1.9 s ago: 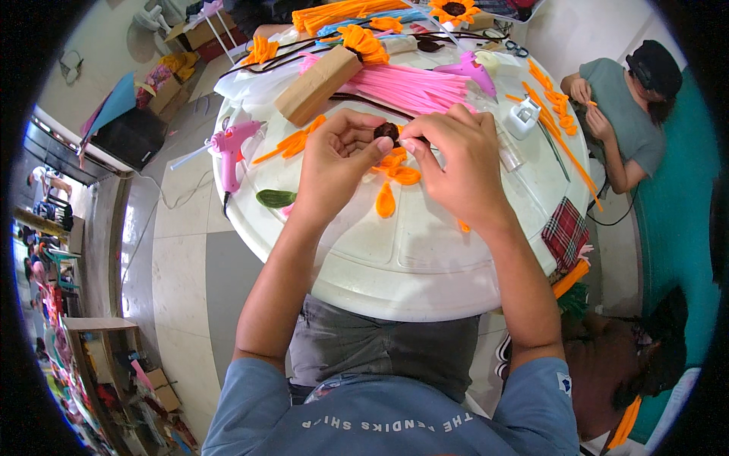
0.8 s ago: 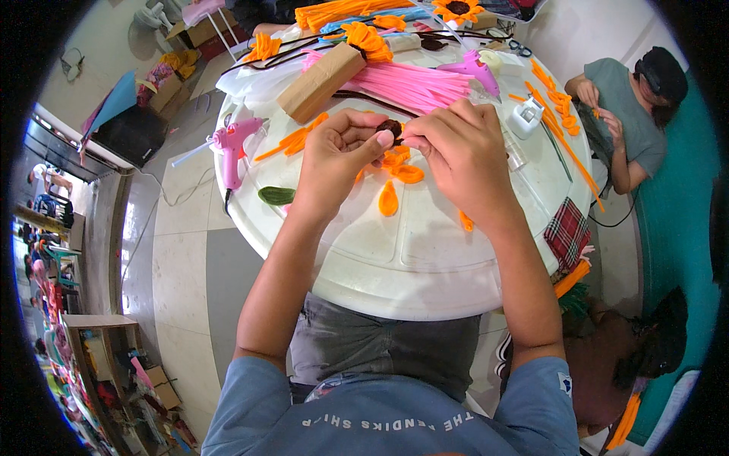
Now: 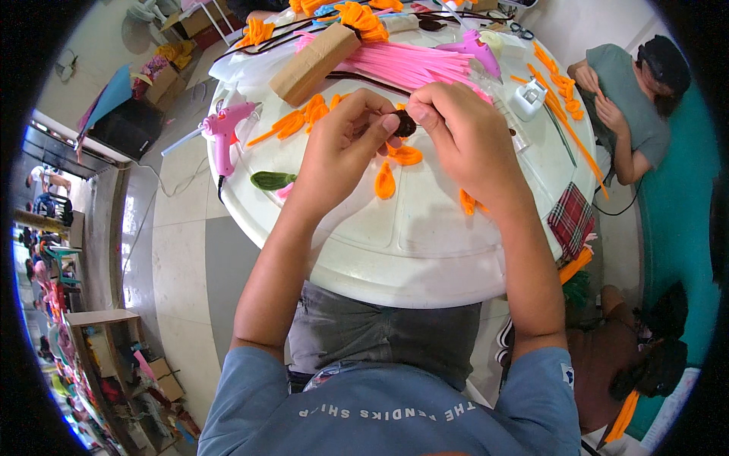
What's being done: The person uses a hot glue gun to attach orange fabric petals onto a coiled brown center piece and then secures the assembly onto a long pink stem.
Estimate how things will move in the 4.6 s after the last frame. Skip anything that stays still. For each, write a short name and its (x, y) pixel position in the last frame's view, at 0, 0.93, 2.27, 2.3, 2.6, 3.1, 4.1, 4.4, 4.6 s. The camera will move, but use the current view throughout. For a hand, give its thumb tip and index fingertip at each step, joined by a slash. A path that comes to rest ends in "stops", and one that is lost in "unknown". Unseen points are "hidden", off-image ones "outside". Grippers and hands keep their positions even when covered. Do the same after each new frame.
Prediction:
coiled brown pipe cleaner: (402, 123) (396, 129) (192, 289) (191, 287) (191, 293) (204, 302) (200, 308) stops
pink hot glue gun: (222, 127) (222, 127) (254, 133) (258, 142) (235, 276) (250, 281) stops
left hand: (394, 118)/(392, 119) (377, 137)/(379, 121) (189, 294)/(185, 278) (187, 294)/(183, 278) (195, 298)/(179, 284) (219, 311)/(190, 296) (219, 319)/(182, 298) stops
right hand: (415, 110)/(425, 108) (401, 116)/(410, 112) (265, 165)/(275, 146) (269, 174)/(277, 150) (273, 303)/(259, 256) (287, 304)/(285, 281) (287, 300)/(289, 285) stops

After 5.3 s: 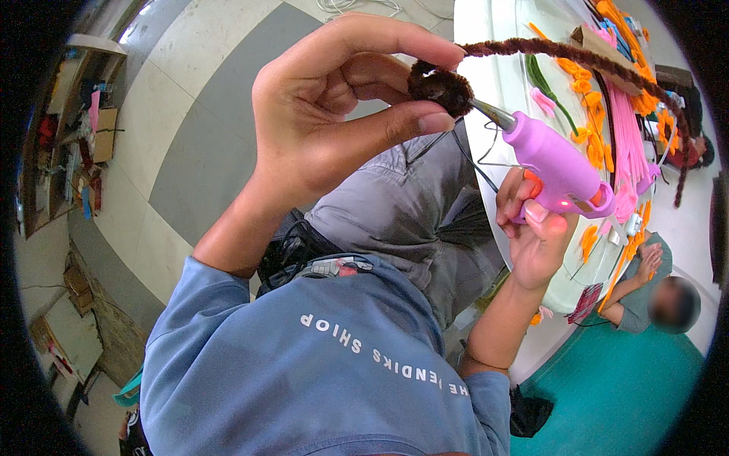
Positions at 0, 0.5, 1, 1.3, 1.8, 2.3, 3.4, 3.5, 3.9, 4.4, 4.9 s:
coiled brown pipe cleaner: (441, 90) (440, 91) (443, 103) (438, 98) (432, 86) (413, 66) (323, 5) (328, 6) (338, 5) (549, 195) (568, 219)
pink hot glue gun: (557, 170) (557, 170) (558, 166) (556, 169) (551, 172) (591, 161) (527, 30) (529, 31) (545, 33) stops
left hand: (417, 121)/(406, 40) (415, 117)/(401, 38) (419, 129)/(420, 57) (423, 130)/(426, 51) (402, 109)/(384, 34) (409, 91)/(398, 23) (328, 19)/outside (333, 20)/outside (341, 20)/outside (528, 199)/(567, 179) (536, 217)/(569, 191)
right hand: (535, 207)/(519, 185) (532, 206)/(521, 200) (534, 206)/(522, 188) (534, 207)/(522, 184) (528, 208)/(518, 184) (540, 206)/(520, 165) (496, 22)/(516, 48) (498, 23)/(516, 49) (524, 54)/(554, 67) (645, 228)/(661, 209) (608, 226)/(612, 223)

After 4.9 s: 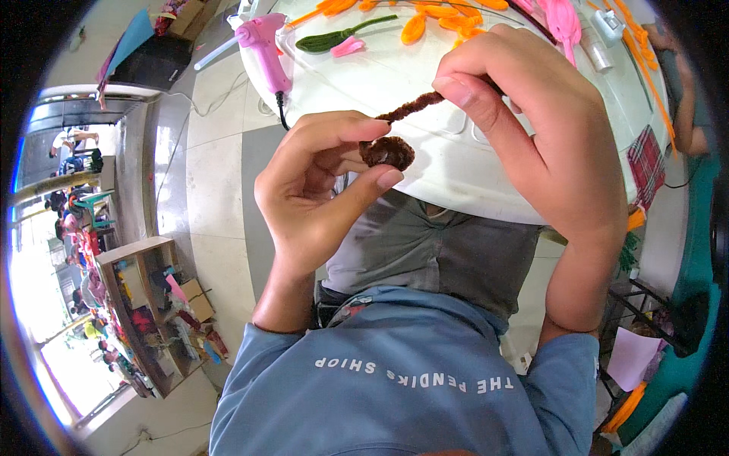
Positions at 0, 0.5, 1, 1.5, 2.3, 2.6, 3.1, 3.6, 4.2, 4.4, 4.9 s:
coiled brown pipe cleaner: (388, 153) (402, 139) (427, 144) (439, 160) (432, 147) (425, 140) (441, 151) (449, 148) (429, 130) (435, 130) (444, 133)
left hand: (391, 175)/(372, 124) (398, 166)/(367, 108) (415, 159)/(408, 121) (436, 183)/(427, 150) (421, 156)/(410, 142) (415, 152)/(406, 137) (444, 172)/(434, 133) (450, 168)/(440, 144) (406, 135)/(402, 130) (414, 138)/(407, 130) (435, 147)/(422, 133)
right hand: (449, 91)/(457, 77) (463, 96)/(471, 86) (445, 103)/(464, 94) (460, 112)/(476, 102) (491, 122)/(501, 116) (486, 119)/(494, 115) (479, 119)/(480, 108) (488, 115)/(491, 106) (477, 112)/(510, 111) (473, 108)/(500, 102) (496, 109)/(506, 104)

